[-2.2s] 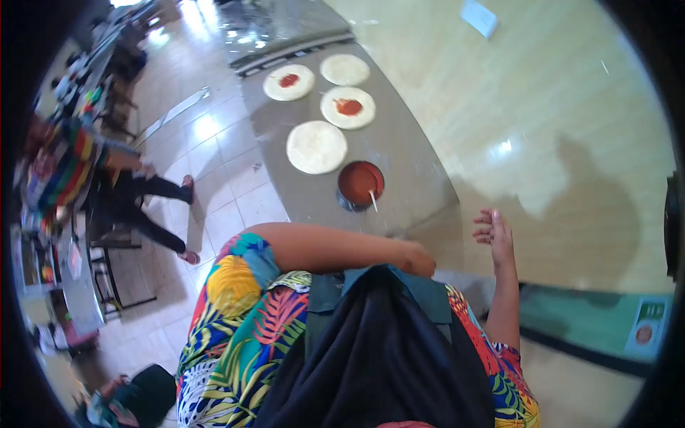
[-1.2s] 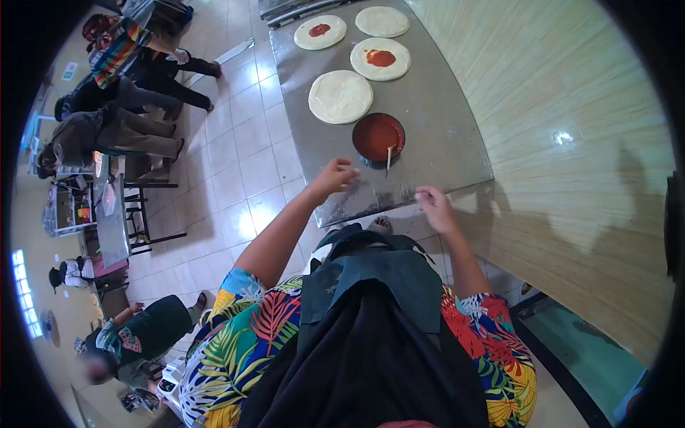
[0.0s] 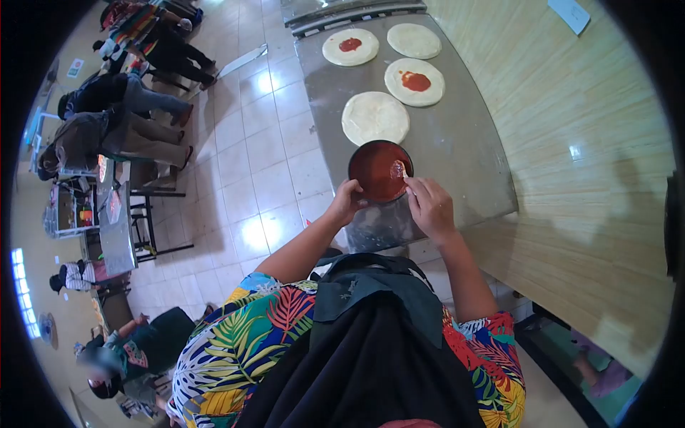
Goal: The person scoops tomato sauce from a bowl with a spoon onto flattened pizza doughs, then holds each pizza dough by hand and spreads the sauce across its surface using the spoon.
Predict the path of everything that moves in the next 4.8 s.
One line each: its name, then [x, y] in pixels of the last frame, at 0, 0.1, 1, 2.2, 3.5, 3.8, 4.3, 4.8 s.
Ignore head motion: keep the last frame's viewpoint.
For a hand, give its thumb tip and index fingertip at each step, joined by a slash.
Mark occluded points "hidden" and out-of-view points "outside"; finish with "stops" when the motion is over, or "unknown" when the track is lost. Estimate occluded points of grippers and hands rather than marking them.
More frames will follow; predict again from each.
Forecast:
small red and black sauce bowl: [380, 171] [329, 179] [161, 129] outside outside outside outside outside
white plastic spoon: [404, 174] [280, 187] [107, 135] outside [287, 3] outside outside outside
left hand: [359, 185]/[361, 183] [338, 187]/[341, 186] [266, 155]/[276, 147] [322, 64]/[334, 64] [324, 65]/[332, 64] [329, 70]/[335, 70] [331, 73]/[343, 75] [326, 68]/[337, 69]
right hand: [411, 190]/[409, 181] [391, 187]/[390, 178] [272, 166]/[270, 158] [357, 84]/[359, 85] [366, 115]/[370, 115] [355, 94]/[360, 93] [353, 106]/[356, 104] [370, 116]/[372, 116]

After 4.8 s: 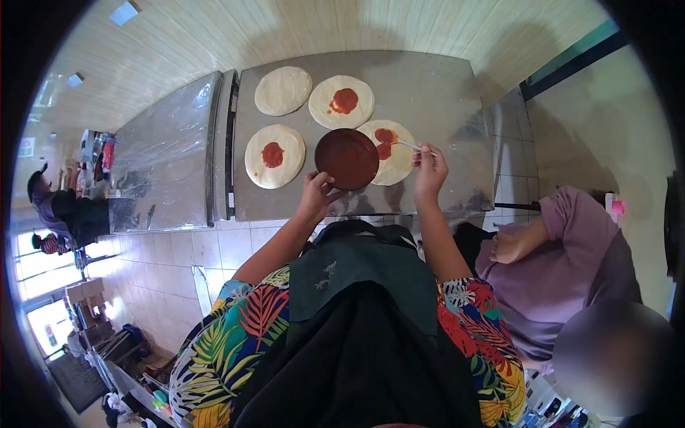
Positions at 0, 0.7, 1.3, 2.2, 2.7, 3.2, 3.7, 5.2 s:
small red and black sauce bowl: [347, 159] [349, 152] [343, 155] [332, 148] [276, 112] [241, 112] [244, 106] [233, 118]
white plastic spoon: [400, 141] [371, 145] [378, 147] [352, 119] [293, 98] [262, 70] [245, 75] [254, 79]
left hand: [331, 178]/[324, 170] [333, 171]/[326, 163] [329, 174]/[322, 168] [320, 170]/[316, 166] [263, 132]/[262, 131] [231, 129]/[230, 129] [233, 122]/[234, 124] [225, 134]/[225, 136]
right hand: [424, 146]/[420, 145] [386, 150]/[386, 145] [409, 151]/[404, 149] [372, 122]/[371, 119] [315, 89]/[313, 91] [275, 65]/[275, 66] [258, 69]/[256, 68] [264, 74]/[264, 75]

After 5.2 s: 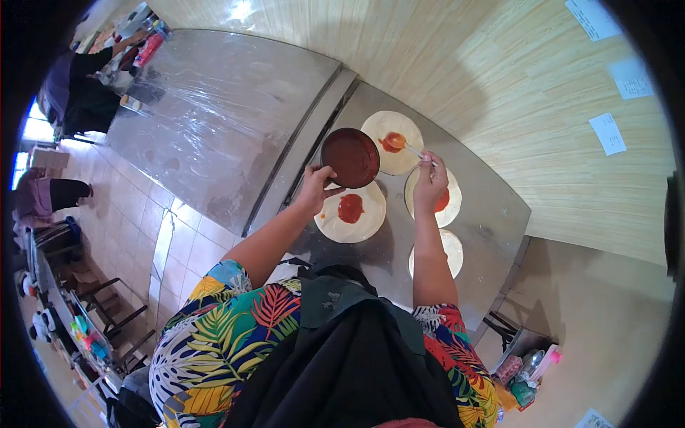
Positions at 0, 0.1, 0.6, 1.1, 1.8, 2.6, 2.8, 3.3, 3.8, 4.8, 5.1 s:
small red and black sauce bowl: [350, 157] [355, 159] [376, 162] [362, 161] [379, 173] [450, 285] [459, 305] [469, 320] [464, 327] outside outside
white plastic spoon: [409, 148] [396, 151] [403, 170] [417, 149] [399, 203] [461, 339] [465, 352] [470, 362] [469, 367] outside outside
left hand: [334, 171]/[324, 165] [338, 172]/[329, 166] [358, 176]/[348, 166] [345, 174]/[336, 167] [358, 184]/[353, 177] [430, 287]/[434, 280] [442, 306]/[446, 298] [457, 318]/[458, 312] [454, 321]/[454, 316] [405, 422]/[405, 417] outside
right hand: [424, 157]/[421, 153] [419, 160]/[416, 157] [426, 183]/[421, 178] [438, 163]/[433, 160] [413, 230]/[415, 219] [448, 356]/[454, 352] [456, 367]/[461, 363] [464, 373]/[469, 371] [467, 382]/[466, 376] outside outside

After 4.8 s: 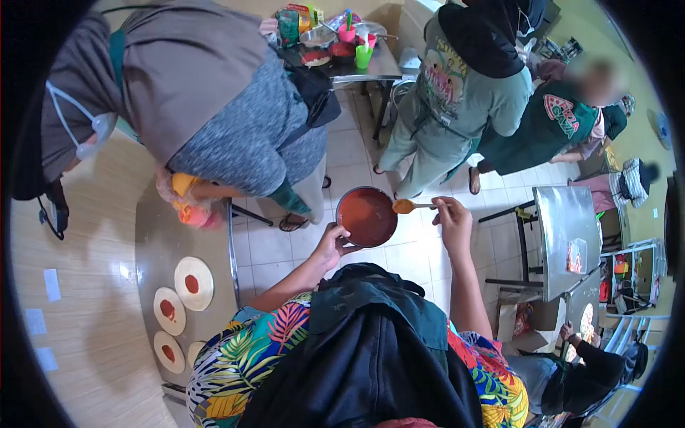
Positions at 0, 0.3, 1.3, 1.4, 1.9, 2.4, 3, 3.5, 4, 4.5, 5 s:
small red and black sauce bowl: [366, 217] [397, 185] [352, 31] [340, 27] [295, 30] [286, 34] [286, 37] [289, 30] stops
white plastic spoon: [417, 205] [438, 168] [396, 31] [389, 31] [370, 22] [354, 9] [359, 6] [371, 9] [384, 11] [391, 8] [388, 4]
red and black bowl of deep red sauce: [341, 50] [341, 50] [341, 50] [341, 50] [341, 50] [341, 50] [341, 50] [341, 50] [346, 49] [346, 39] [345, 36]
left hand: [346, 232]/[349, 223] [379, 203]/[380, 196] [350, 40]/[348, 42] [339, 36]/[338, 37] [296, 33]/[295, 35] [287, 39]/[284, 43] [289, 40]/[283, 46] [325, 29]/[325, 30] [346, 47]/[343, 52] [345, 37]/[346, 41] [344, 36]/[344, 41]
right hand: [436, 200]/[432, 201] [465, 167]/[456, 168] [422, 33]/[414, 33] [413, 31]/[406, 32] [393, 19]/[387, 22] [375, 5]/[370, 8] [380, 2]/[375, 4] [390, 4]/[387, 7] [403, 7]/[399, 8] [410, 5]/[406, 7] [407, 1]/[403, 4]

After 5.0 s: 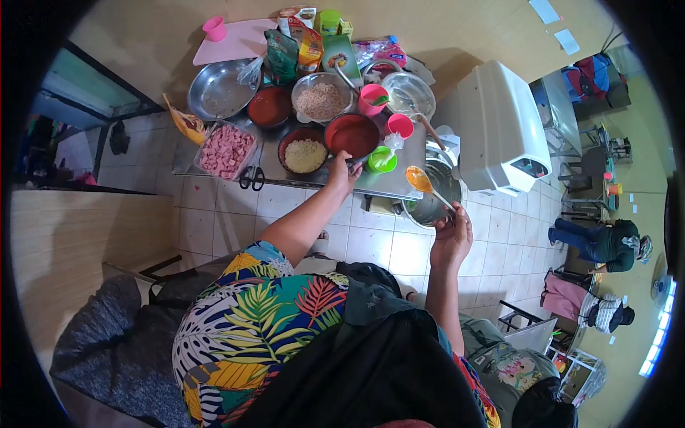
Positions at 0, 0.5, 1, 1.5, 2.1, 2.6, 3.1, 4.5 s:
white plastic spoon: [432, 190] [376, 178] [352, 262] [361, 312] [328, 353] [334, 327] [286, 305] [153, 366]
red and black bowl of deep red sauce: [352, 137] [349, 149] [330, 200] [323, 302] [317, 377] [317, 364] [282, 343] [204, 406]
left hand: [349, 154]/[349, 154] [326, 170]/[313, 153] [311, 244]/[284, 211] [324, 333]/[294, 317] [321, 398]/[293, 383] [319, 389]/[292, 368] [291, 366]/[272, 353] [214, 412]/[220, 409]
right hand: [463, 210]/[456, 204] [402, 202]/[402, 192] [394, 268]/[387, 268] [397, 297]/[388, 296] [353, 338]/[344, 337] [368, 310]/[353, 310] [298, 282]/[291, 284] [148, 364]/[149, 363]

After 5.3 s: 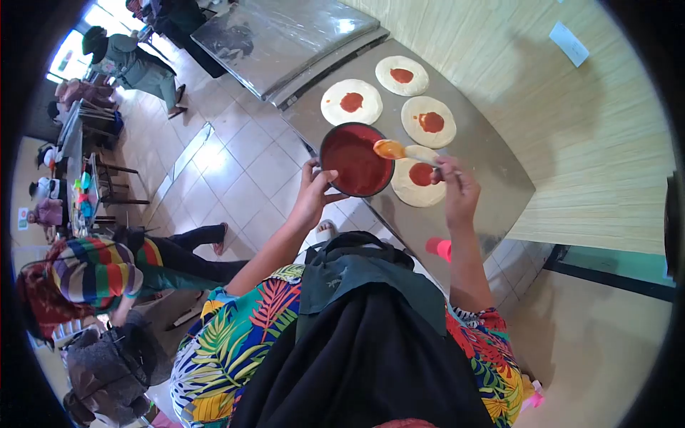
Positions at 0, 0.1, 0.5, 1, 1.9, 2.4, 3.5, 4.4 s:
white plastic spoon: [408, 153] [375, 149] [334, 148] [347, 124] [396, 137] [371, 156] [469, 160] [367, 126]
red and black bowl of deep red sauce: [356, 159] [347, 144] [327, 127] [335, 102] [325, 108] [371, 129] [370, 114] [386, 112]
left hand: [332, 173]/[321, 160] [323, 156]/[313, 141] [304, 134]/[299, 126] [312, 108]/[307, 106] [302, 113]/[295, 108] [345, 127]/[345, 109] [346, 109]/[343, 98] [357, 104]/[361, 93]
right hand: [447, 166]/[440, 161] [406, 162]/[402, 154] [361, 158]/[356, 154] [382, 123]/[372, 123] [410, 148]/[407, 144] [387, 174]/[387, 168] [476, 182]/[476, 176] [380, 154]/[381, 143]

